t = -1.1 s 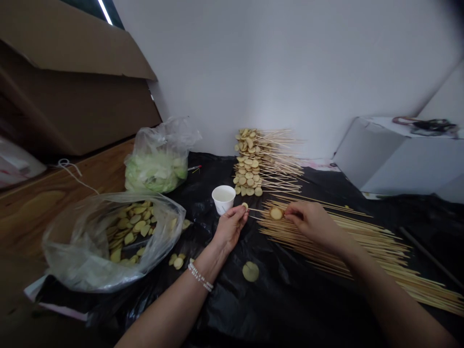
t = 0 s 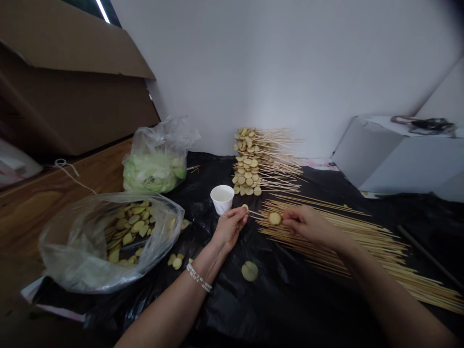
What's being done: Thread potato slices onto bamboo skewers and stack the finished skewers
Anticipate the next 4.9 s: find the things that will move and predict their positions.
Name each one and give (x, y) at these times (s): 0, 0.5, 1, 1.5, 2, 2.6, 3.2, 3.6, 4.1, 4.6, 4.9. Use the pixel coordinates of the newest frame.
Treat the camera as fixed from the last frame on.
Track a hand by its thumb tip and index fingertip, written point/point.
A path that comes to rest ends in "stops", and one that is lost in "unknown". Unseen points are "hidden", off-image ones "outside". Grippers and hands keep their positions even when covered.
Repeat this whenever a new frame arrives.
bamboo skewer with potato: (275, 218) (272, 222) (270, 221) (267, 221) (267, 220) (267, 212) (267, 211) (269, 209) (273, 215) stops
small potato slice: (245, 208) (245, 207) (245, 207) (247, 209) (250, 210) (254, 206) (253, 204) (255, 202) (259, 212) stops
round potato slice: hidden hidden hidden hidden hidden (239, 224) (247, 220) (244, 209) (241, 207) stops
left hand: (248, 209)/(246, 209) (248, 209)/(246, 209) (248, 209)/(247, 209) (252, 211)/(250, 212) (255, 212)/(254, 214) (243, 203)/(249, 206) (249, 229)/(253, 201) (245, 208)/(249, 206) (240, 206)/(243, 205) stops
right hand: (284, 221)/(289, 228) (280, 227)/(286, 234) (279, 226)/(284, 234) (277, 224)/(280, 234) (274, 226)/(281, 235) (270, 220)/(277, 230) (270, 221)/(273, 227) (275, 218)/(278, 228) (282, 221)/(285, 229) stops

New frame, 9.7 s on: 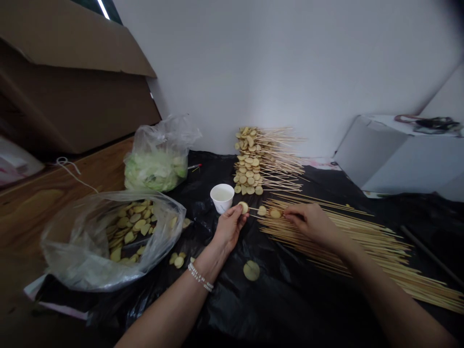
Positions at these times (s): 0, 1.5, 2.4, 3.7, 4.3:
right hand: (287, 216)/(286, 223) (286, 218)/(288, 227) (281, 226)/(287, 233) (279, 224)/(283, 233) (279, 226)/(288, 235)

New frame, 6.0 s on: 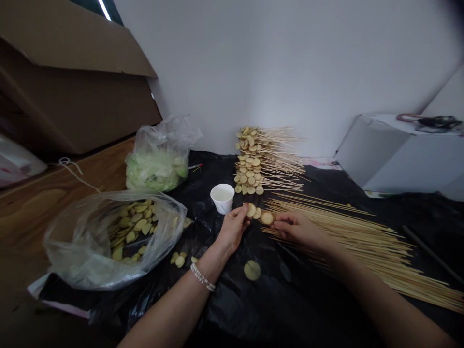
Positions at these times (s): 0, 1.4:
bamboo skewer with potato: (267, 217) (254, 173)
small potato slice: (257, 213) (247, 172)
round potato slice: (250, 210) (241, 170)
right hand: (272, 225)/(278, 233) (264, 177)/(260, 177)

